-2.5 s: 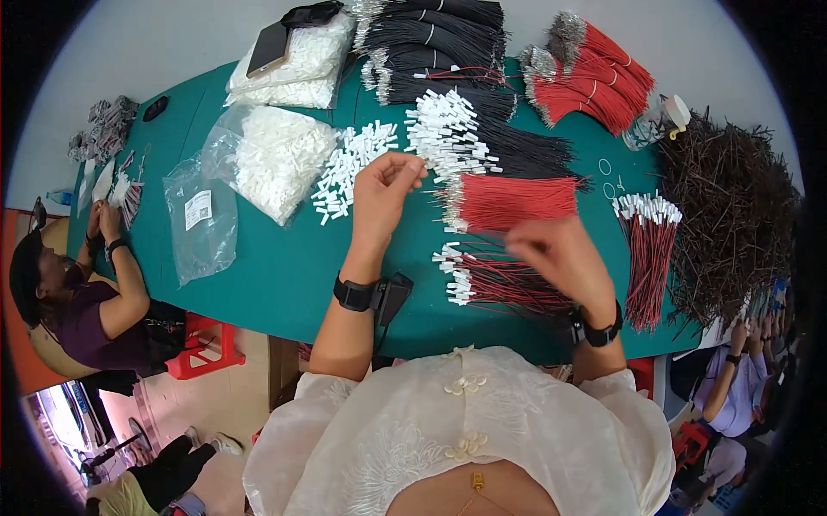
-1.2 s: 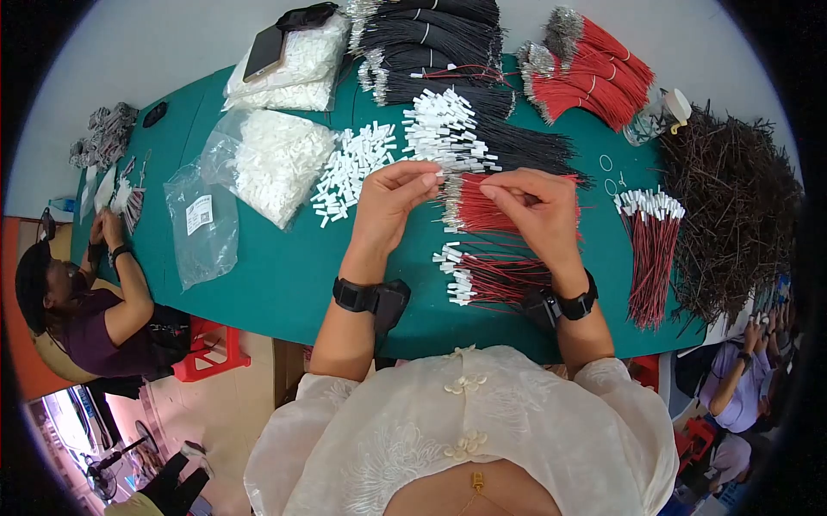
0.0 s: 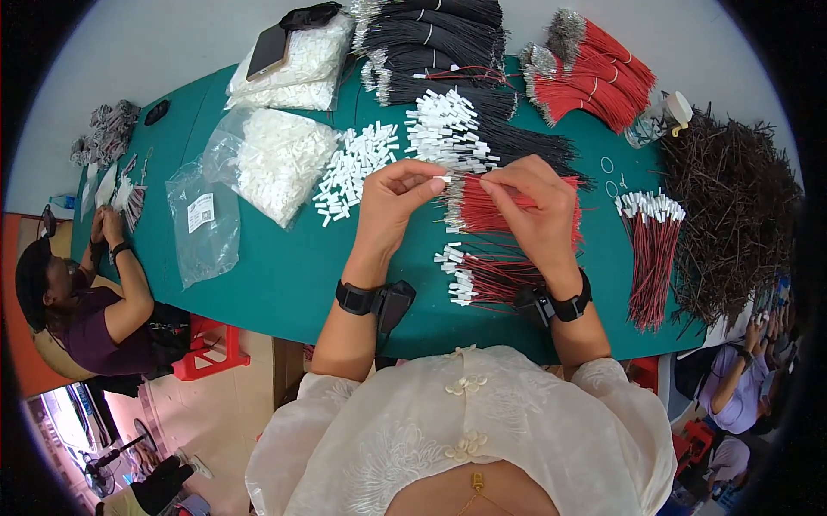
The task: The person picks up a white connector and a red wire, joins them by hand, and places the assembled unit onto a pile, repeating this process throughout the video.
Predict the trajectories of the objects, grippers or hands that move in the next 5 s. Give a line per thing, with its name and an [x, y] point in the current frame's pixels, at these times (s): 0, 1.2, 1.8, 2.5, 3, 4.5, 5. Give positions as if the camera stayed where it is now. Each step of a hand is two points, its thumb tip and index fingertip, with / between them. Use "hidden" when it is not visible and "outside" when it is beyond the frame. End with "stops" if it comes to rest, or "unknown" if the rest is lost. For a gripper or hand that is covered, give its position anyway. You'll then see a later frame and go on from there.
right hand: [488, 184]/[491, 174] [485, 191]/[488, 190] [482, 190]/[485, 189] [479, 191]/[479, 186] [478, 188]/[478, 183] [488, 200]/[485, 198] [485, 201]/[483, 197]

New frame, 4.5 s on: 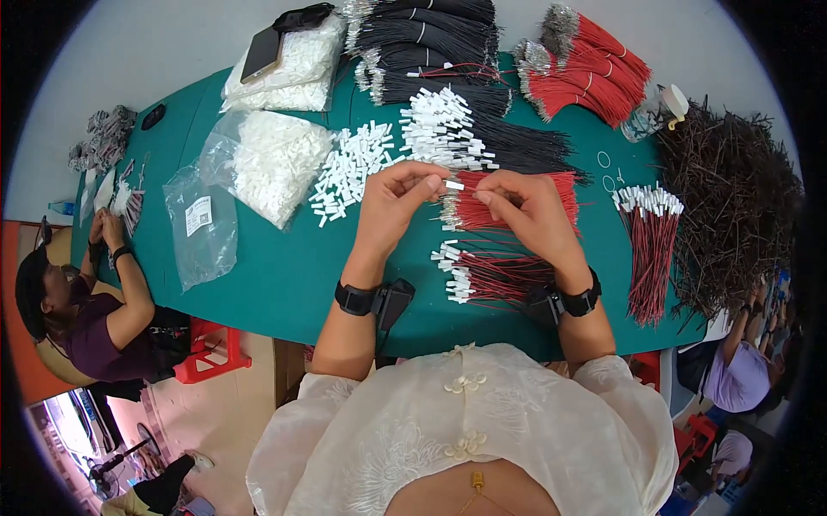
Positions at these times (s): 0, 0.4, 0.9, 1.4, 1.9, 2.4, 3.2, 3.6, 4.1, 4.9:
white connector with black wire: hidden hidden [493, 164] [468, 171] [414, 157] [420, 160] [445, 176] [444, 176] [445, 177] [449, 182]
left hand: [439, 180]/[446, 171] [445, 183]/[450, 175] [433, 171]/[435, 167] [449, 181]/[450, 172] [406, 159]/[414, 157] [410, 160]/[419, 157] [436, 174]/[445, 172] [435, 174]/[444, 172] [437, 175]/[445, 175] [442, 180]/[450, 181]
right hand: [484, 197]/[482, 195] [481, 199]/[479, 195] [504, 167]/[507, 161] [488, 174]/[488, 168] [504, 168]/[507, 159] [481, 203]/[480, 196] [481, 183]/[481, 175] [483, 184]/[482, 175] [478, 188]/[477, 178] [470, 189]/[471, 181]

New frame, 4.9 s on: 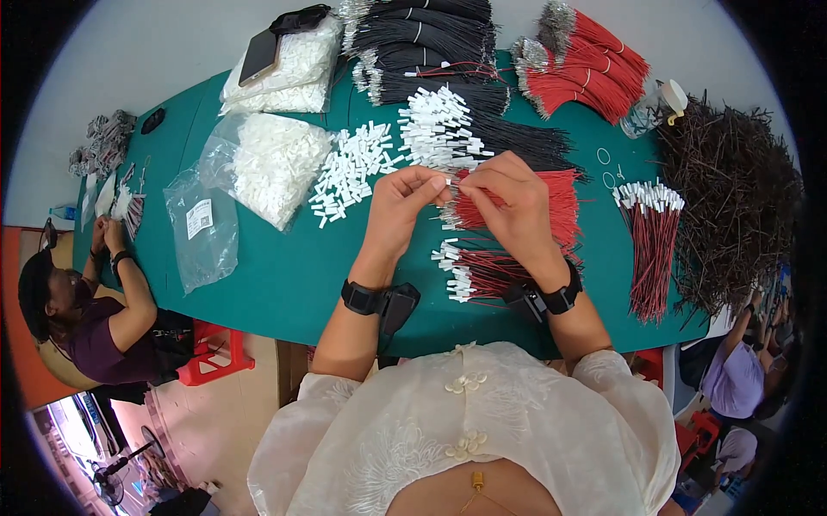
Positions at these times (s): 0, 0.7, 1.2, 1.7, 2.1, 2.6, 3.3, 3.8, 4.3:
white connector with black wire: [447, 181] [449, 185] [449, 183] [454, 182] [450, 241] stops
white connector with black wire: hidden hidden hidden hidden hidden [472, 167] [434, 170] stops
left hand: [439, 179]/[448, 180] [443, 182]/[449, 183] [442, 180]/[450, 181] [437, 174]/[443, 174] [426, 174]/[424, 167] [441, 180]/[439, 172] stops
right hand: [468, 188]/[468, 180] [468, 189]/[470, 180] [469, 187]/[469, 180] [483, 194]/[483, 185] [497, 229]/[498, 220] [486, 167]/[489, 163] [508, 208]/[506, 200] [499, 235]/[502, 226] [491, 257]/[495, 248]

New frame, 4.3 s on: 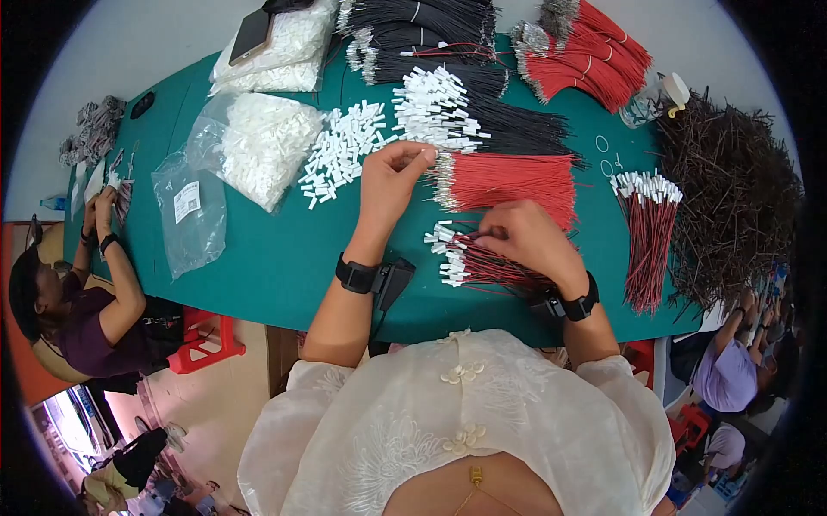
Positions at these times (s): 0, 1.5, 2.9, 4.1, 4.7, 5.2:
white connector with black wire: [433, 154] [429, 148] [433, 151] [443, 157] [445, 161] [448, 164]
right hand: [487, 241]/[491, 232] [509, 185]/[511, 175] [480, 167]/[478, 158] stops

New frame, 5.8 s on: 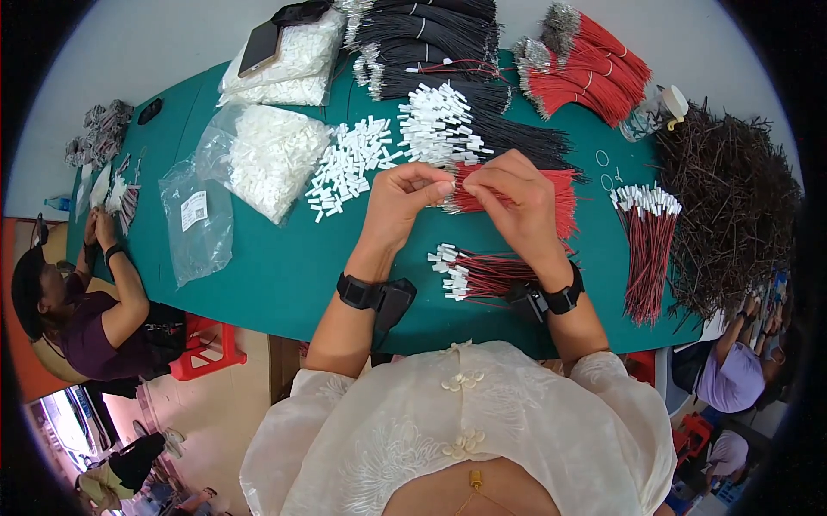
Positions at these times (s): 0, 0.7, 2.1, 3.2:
white connector with black wire: hidden [416, 154] [429, 160] [450, 177]
left hand: [448, 188]/[448, 179] [423, 164]/[417, 148] [417, 162]/[422, 153] [442, 177]/[444, 169]
right hand: [472, 189]/[473, 178] [492, 245]/[494, 235] [504, 198]/[504, 193] [486, 190]/[486, 178]

